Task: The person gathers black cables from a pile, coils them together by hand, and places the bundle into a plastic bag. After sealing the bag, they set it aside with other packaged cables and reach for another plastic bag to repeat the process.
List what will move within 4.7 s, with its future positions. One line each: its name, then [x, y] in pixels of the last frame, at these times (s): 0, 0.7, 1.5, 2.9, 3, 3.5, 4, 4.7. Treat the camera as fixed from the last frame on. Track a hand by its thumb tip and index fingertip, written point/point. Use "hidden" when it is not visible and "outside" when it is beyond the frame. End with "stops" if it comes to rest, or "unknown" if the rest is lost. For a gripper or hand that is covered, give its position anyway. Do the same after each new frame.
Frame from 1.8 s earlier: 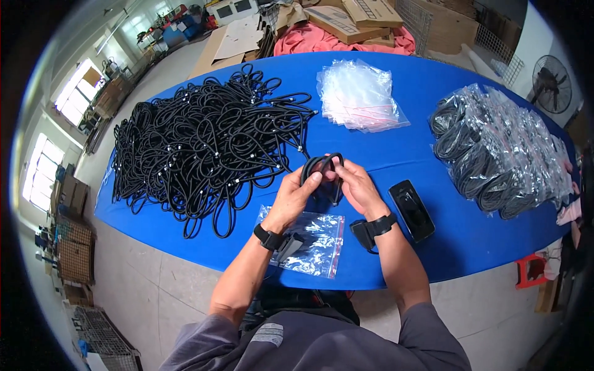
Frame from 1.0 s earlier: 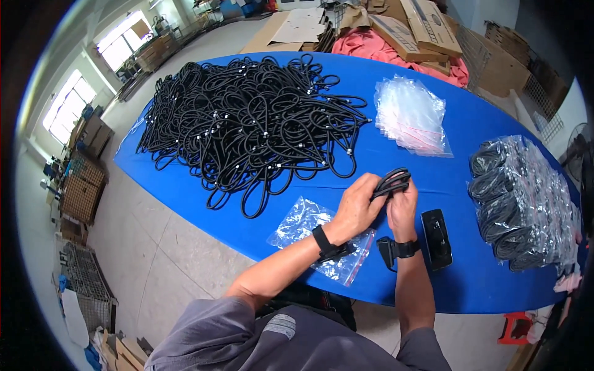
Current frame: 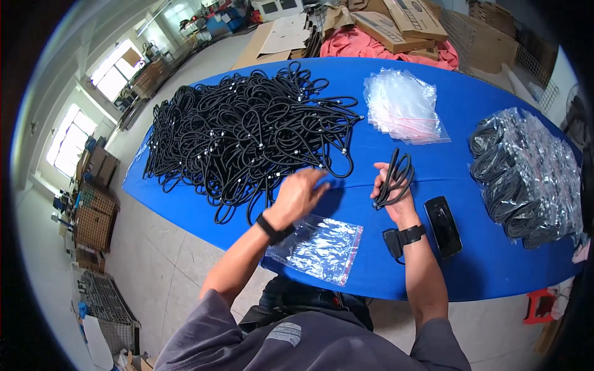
bundle of black cables: [394, 178] [416, 176] [418, 166] [406, 178] [406, 178] [400, 176] [378, 183] [404, 175]
left hand: [327, 192]/[325, 172] [326, 128]/[326, 124] [357, 104]/[358, 101] [404, 161]/[397, 144] [410, 163]/[401, 145] [404, 187]/[402, 152] [370, 192]/[377, 164] [293, 140]/[295, 119]
right hand: [385, 170]/[377, 171] [407, 167]/[397, 167] [410, 157]/[400, 158] [403, 169]/[394, 170] [402, 169]/[396, 171] [395, 172]/[389, 167] [371, 183]/[371, 175] [397, 167]/[391, 172]

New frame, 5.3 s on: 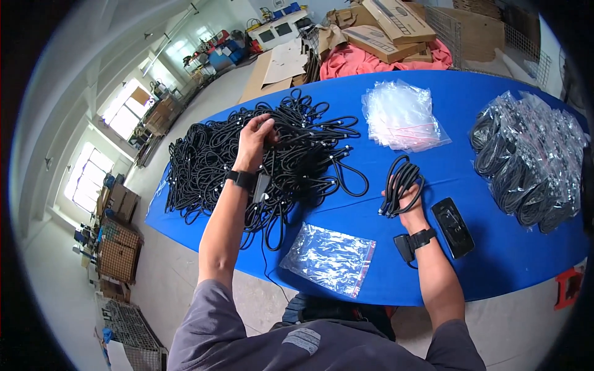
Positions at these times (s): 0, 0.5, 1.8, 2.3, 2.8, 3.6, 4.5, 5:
bundle of black cables: [403, 185] [404, 185] [364, 190] [358, 205] [375, 197] [382, 195] [384, 193] [377, 194]
left hand: [273, 127]/[271, 116] [340, 180]/[336, 148] [356, 199]/[351, 167] [345, 216]/[339, 189] [264, 232]/[248, 215] [206, 203]/[201, 187] [360, 187]/[358, 159] [358, 186]/[356, 161]
right hand: [395, 177]/[391, 182] [393, 178]/[389, 178] [358, 198]/[359, 186] [358, 201]/[357, 193] [376, 193]/[378, 183] [386, 188]/[384, 181] [379, 190]/[377, 181] [368, 197]/[368, 188]

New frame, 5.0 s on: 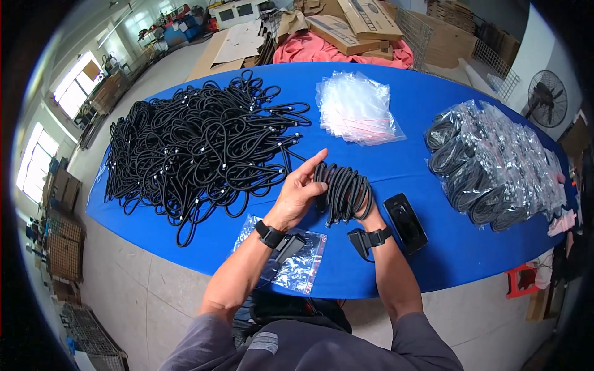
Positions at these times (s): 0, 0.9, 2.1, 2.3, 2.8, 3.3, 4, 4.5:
bundle of black cables: [346, 192] [349, 194] [360, 187] [361, 185] [366, 189] [366, 190] [363, 192] [355, 193]
left hand: [329, 183]/[326, 152] [344, 219]/[326, 168] [251, 155]/[244, 152] [250, 156]/[245, 154] [245, 129]/[244, 119] [289, 148]/[284, 123] [346, 171]/[340, 149] [346, 163]/[349, 147]
right hand: [333, 193]/[333, 183] [353, 190]/[345, 180] [355, 185]/[353, 174] [355, 184]/[354, 172] [360, 184]/[357, 174] [362, 180]/[356, 172] [358, 187]/[351, 166] [335, 188]/[340, 161]

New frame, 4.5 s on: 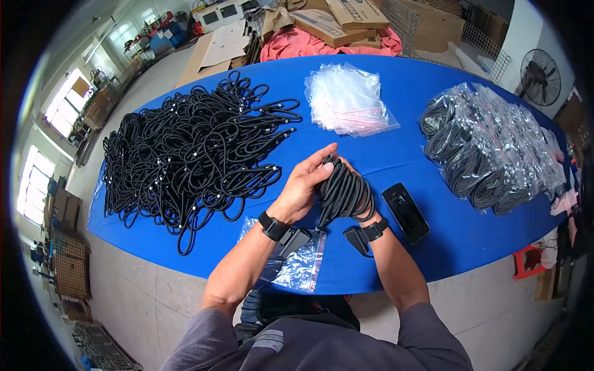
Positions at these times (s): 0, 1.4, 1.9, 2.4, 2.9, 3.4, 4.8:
bundle of black cables: [344, 192] [286, 235] [302, 231] [301, 232] [305, 238] [307, 243] [292, 245]
left hand: [331, 164]/[334, 145] [291, 271]/[265, 211] [300, 261]/[287, 219] [297, 260]/[282, 211] [310, 268]/[288, 206] [318, 268]/[302, 216] [289, 269]/[283, 249]
right hand: [324, 188]/[327, 160] [284, 238]/[290, 220] [297, 246]/[300, 227] [296, 246]/[303, 224] [302, 244]/[311, 225] [306, 248]/[320, 220] [287, 256]/[299, 240]

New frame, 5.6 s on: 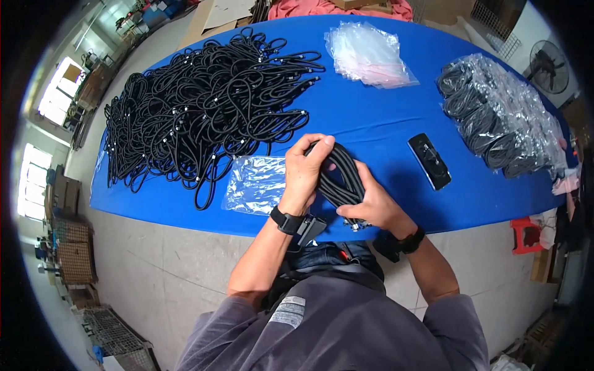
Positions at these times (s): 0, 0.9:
bundle of black cables: [340, 177] [384, 191]
left hand: [331, 141]/[331, 141] [324, 186]/[315, 185]
right hand: [342, 212]/[348, 161] [385, 222]/[385, 183]

